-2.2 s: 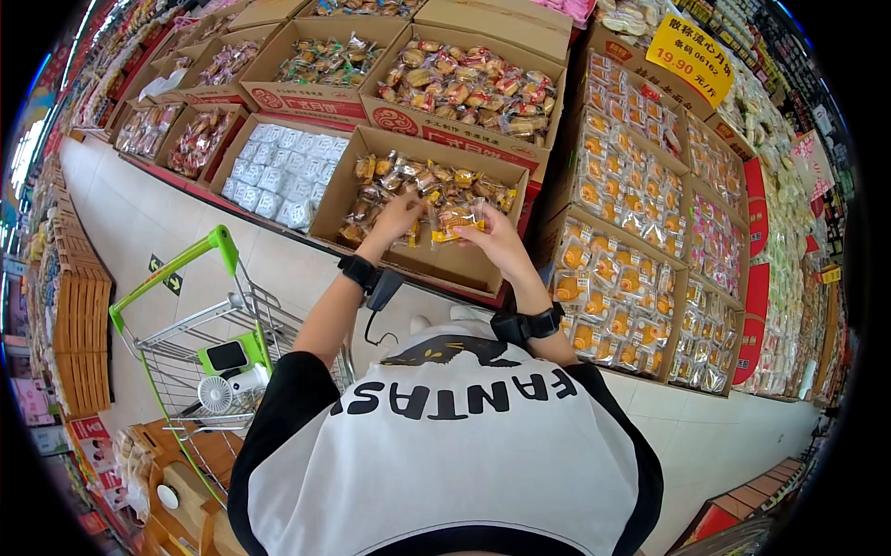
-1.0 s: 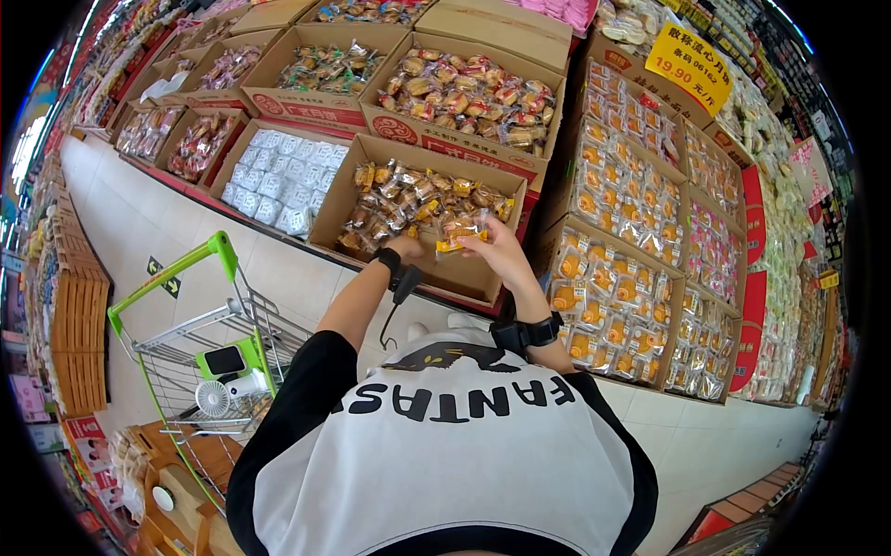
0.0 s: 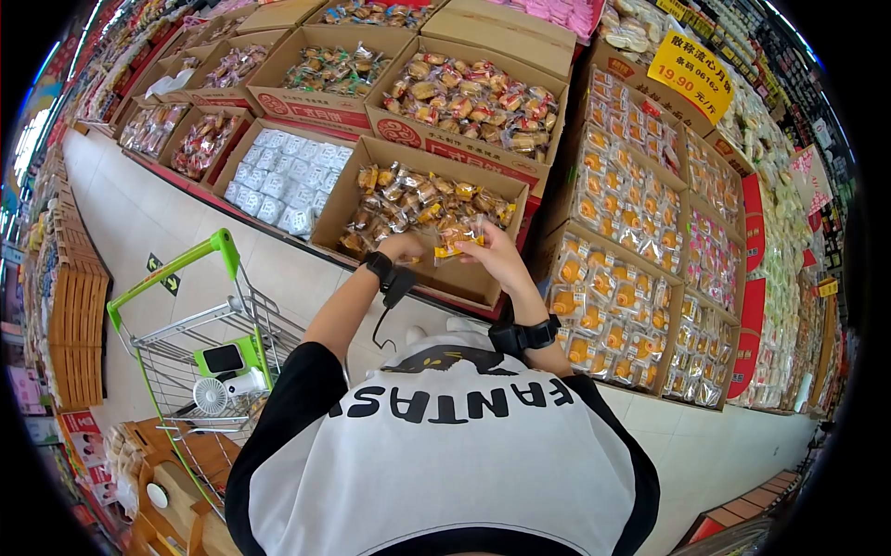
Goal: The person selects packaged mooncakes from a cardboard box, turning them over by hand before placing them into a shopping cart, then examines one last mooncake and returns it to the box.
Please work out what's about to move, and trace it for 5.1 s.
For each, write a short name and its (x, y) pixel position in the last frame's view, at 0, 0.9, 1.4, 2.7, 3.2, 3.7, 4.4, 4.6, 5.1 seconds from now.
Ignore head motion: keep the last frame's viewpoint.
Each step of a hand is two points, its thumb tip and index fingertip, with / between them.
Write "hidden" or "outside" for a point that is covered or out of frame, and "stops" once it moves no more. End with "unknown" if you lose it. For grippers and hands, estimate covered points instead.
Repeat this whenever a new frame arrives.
mooncake in clear and yellow wrapper: (458, 238) (455, 244) (456, 244) (434, 253) (371, 291) (301, 359) (288, 454) (291, 463) hidden
mooncake in clear and yellow wrapper: (411, 254) (437, 229) (448, 230) (430, 234) (361, 279) (291, 353) (280, 456) (283, 464) hidden
left hand: (427, 248)/(418, 245) (424, 248)/(439, 240) (435, 255)/(453, 246) (426, 270)/(415, 224) (369, 307)/(349, 275) (305, 372)/(284, 357) (284, 464)/(285, 460) (282, 475)/(287, 468) (264, 492)/(260, 486)
right hand: (459, 239)/(460, 225) (463, 227)/(450, 219) (465, 222)/(452, 216) (436, 267)/(434, 219) (372, 303)/(363, 266) (305, 368)/(292, 341) (282, 454)/(269, 438) (287, 458)/(275, 442) (284, 456)/(271, 452)

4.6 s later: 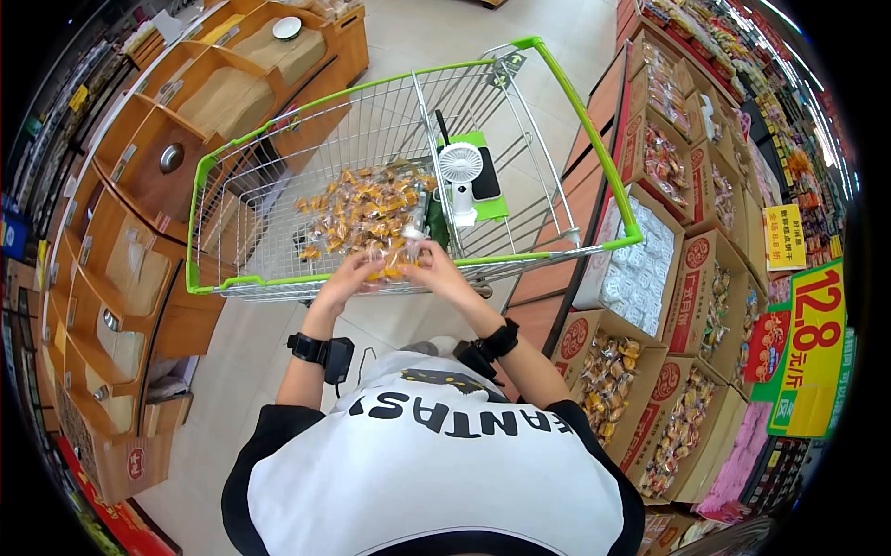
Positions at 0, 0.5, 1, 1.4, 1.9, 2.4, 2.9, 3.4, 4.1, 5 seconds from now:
mooncake in clear and yellow wrapper: hidden hidden hidden hidden hidden hidden hidden hidden (620, 400) (610, 439)
left hand: (382, 258)/(383, 257) (348, 218)/(353, 212) (497, 263)/(504, 263) (567, 310)/(571, 314) (585, 372)/(580, 376) (590, 406)/(587, 409) (594, 417)/(606, 413) (601, 407)/(609, 409) (619, 404)/(625, 405) (629, 425)/(627, 431)
right hand: (401, 265)/(412, 245) (412, 270)/(409, 246) (482, 299)/(475, 290) (547, 331)/(542, 322) (572, 382)/(567, 376) (594, 426)/(598, 420) (600, 451)/(608, 443) (600, 460)/(604, 453) (600, 458)/(603, 451) (610, 455)/(606, 445)

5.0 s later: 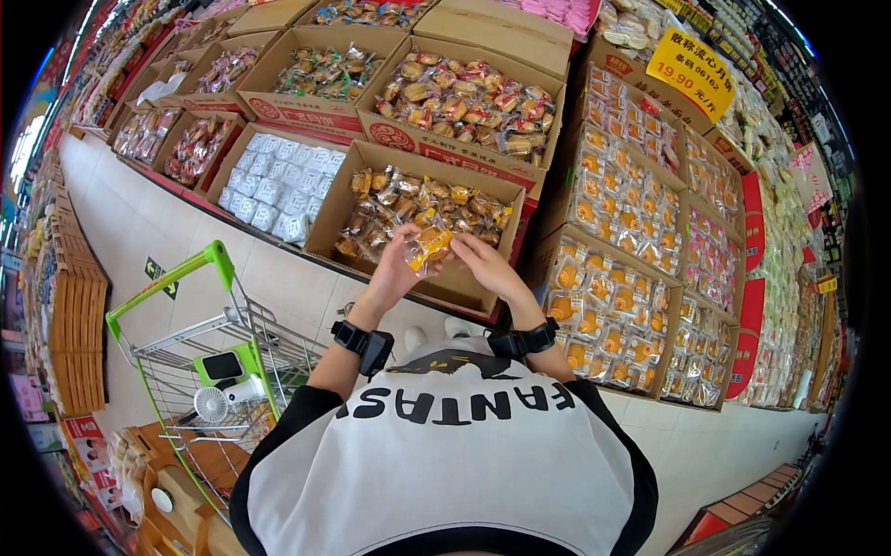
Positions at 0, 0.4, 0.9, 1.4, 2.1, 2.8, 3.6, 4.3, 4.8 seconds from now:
mooncake in clear and yellow wrapper: (429, 249) (442, 256) (449, 268) (449, 268) (450, 270) (449, 272) (456, 254) (458, 251) (462, 241)
mooncake in clear and yellow wrapper: hidden hidden hidden hidden (421, 223) (430, 188) (453, 236) (456, 235) (456, 225)
left hand: (404, 233)/(418, 226) (421, 231)/(441, 233) (418, 219)/(425, 220) (428, 225)/(432, 224) (421, 237)/(428, 232) (423, 195)/(429, 192) (441, 244)/(440, 224) (443, 234)/(448, 218) (444, 236)/(430, 204)
right hand: (453, 242)/(447, 238) (449, 252)/(449, 249) (448, 265)/(460, 258) (450, 269)/(465, 261) (449, 270)/(465, 260) (451, 266)/(464, 260) (480, 222)/(460, 227) (482, 221)/(459, 221) (478, 224)/(464, 215)

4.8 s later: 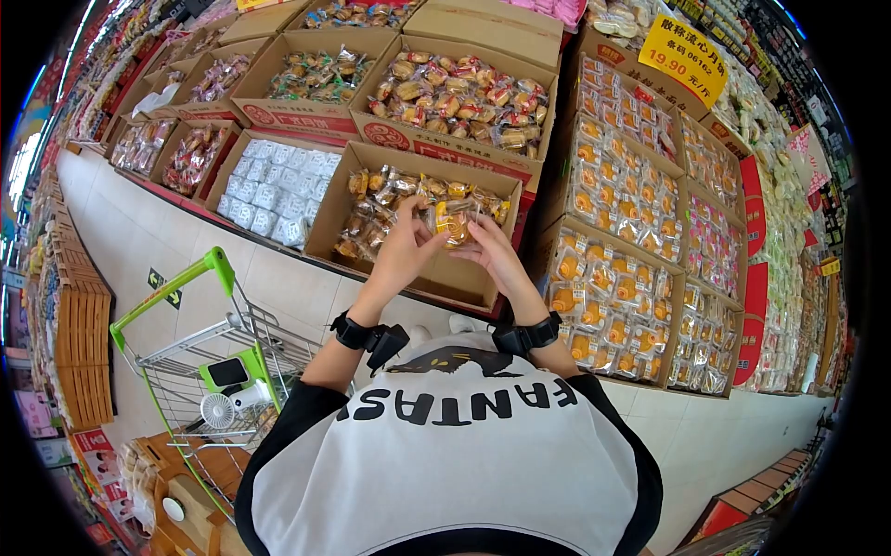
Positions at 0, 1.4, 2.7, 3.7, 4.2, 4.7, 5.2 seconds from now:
mooncake in clear and yellow wrapper: (459, 236) (464, 231) (424, 264) (292, 353) (275, 454) (294, 479) hidden
mooncake in clear and yellow wrapper: (452, 220) (466, 218) (418, 245) (281, 346) (266, 451) (287, 479) hidden
left hand: (441, 232)/(425, 200) (466, 242)/(445, 229) (414, 279)/(399, 243) (299, 371)/(271, 353) (281, 464)/(266, 459) (294, 491)/(294, 486) (281, 510)/(276, 508)
right hand: (475, 218)/(461, 210) (464, 230)/(474, 210) (419, 277)/(424, 233) (297, 361)/(280, 332) (284, 453)/(258, 436) (293, 476)/(283, 460) (279, 473)/(265, 468)

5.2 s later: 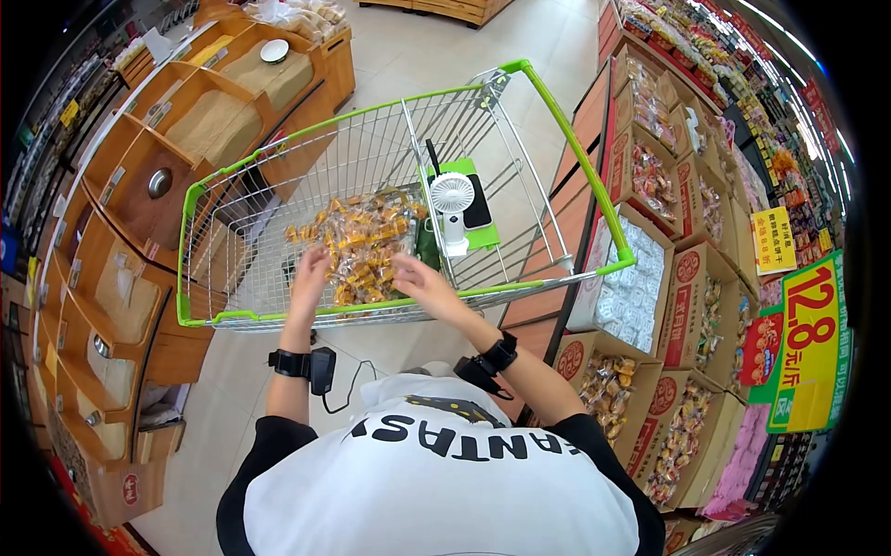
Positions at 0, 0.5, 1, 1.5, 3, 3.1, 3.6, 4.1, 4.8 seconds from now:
mooncake in clear and yellow wrapper: hidden hidden hidden hidden hidden hidden (592, 410) (628, 442) (626, 451)
left hand: (325, 253)/(320, 240) (423, 267)/(429, 264) (563, 324)/(567, 326) (581, 408)/(584, 410) (569, 400)/(570, 397) (573, 404)/(574, 399) (594, 417)/(591, 419) (630, 438)/(633, 433) (626, 439)/(634, 434)
right hand: (395, 281)/(393, 255) (453, 306)/(447, 293) (576, 355)/(574, 341) (605, 430)/(606, 419) unknown

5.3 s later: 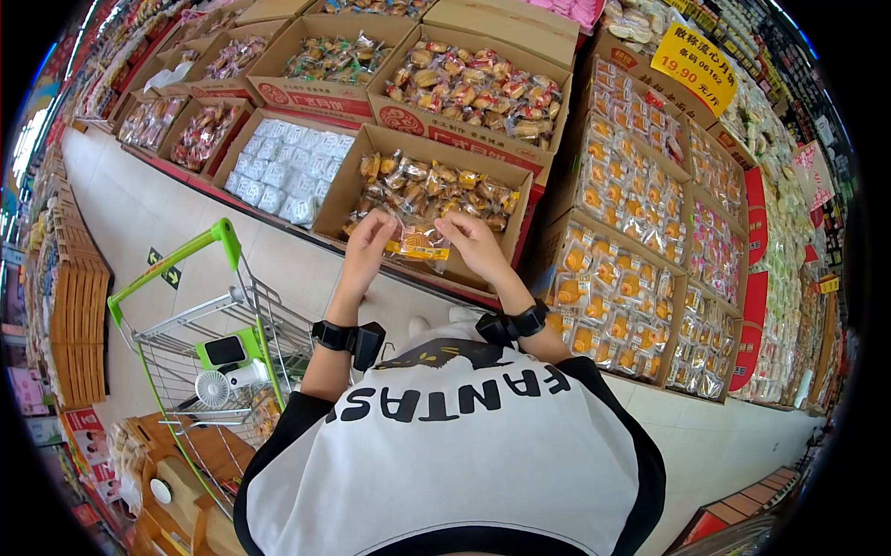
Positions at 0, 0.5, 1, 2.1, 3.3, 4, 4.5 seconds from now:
mooncake in clear and yellow wrapper: (416, 240) (430, 235) (468, 211) (573, 174) (690, 463) (503, 131) (491, 147)
mooncake in clear and yellow wrapper: hidden hidden hidden hidden (379, 223) (335, 128) (377, 162)
left hand: (395, 219)/(397, 226) (402, 214)/(408, 223) (380, 202)/(384, 204) (388, 238)/(387, 236) (392, 231)/(398, 226) (338, 167)/(309, 140) (351, 183)/(331, 139)
right hand: (438, 221)/(441, 236) (449, 212)/(443, 216) (476, 203)/(478, 193) (574, 171)/(605, 129) (625, 489)/(778, 458) (505, 145)/(517, 95) (511, 165)/(508, 114)

